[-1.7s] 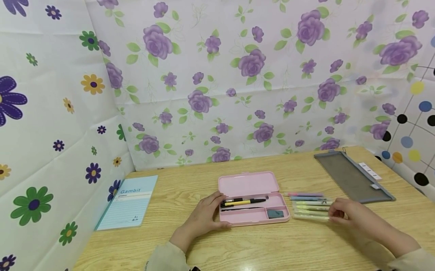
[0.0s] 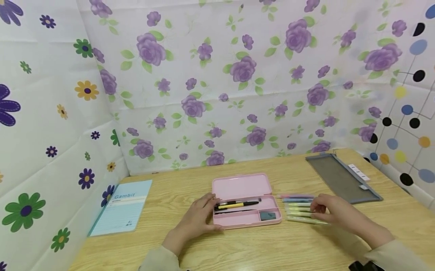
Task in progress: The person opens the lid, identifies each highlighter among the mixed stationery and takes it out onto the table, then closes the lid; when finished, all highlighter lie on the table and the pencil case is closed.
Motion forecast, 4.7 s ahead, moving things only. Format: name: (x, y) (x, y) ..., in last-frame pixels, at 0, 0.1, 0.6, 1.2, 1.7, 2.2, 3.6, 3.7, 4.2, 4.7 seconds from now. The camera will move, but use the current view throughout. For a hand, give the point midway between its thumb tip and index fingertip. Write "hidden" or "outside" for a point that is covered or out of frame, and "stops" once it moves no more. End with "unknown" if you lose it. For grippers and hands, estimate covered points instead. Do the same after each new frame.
left hand: (220, 211) (219, 209) (212, 195) (210, 186) (212, 189) (211, 191) (213, 195) stops
right hand: (304, 212) (301, 209) (285, 196) (270, 184) (265, 187) (266, 187) (266, 190) (265, 191) (262, 185) (258, 182)

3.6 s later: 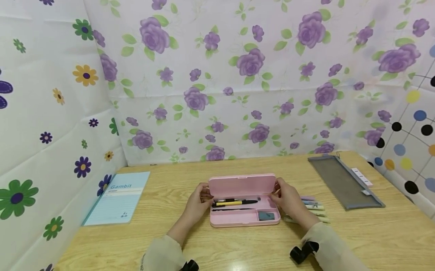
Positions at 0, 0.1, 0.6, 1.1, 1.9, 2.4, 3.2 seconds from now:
left hand: (212, 192) (212, 192) (211, 193) (212, 194) (208, 196) (213, 195) (224, 205)
right hand: (267, 190) (265, 190) (263, 185) (259, 181) (259, 191) (258, 197) (259, 204)

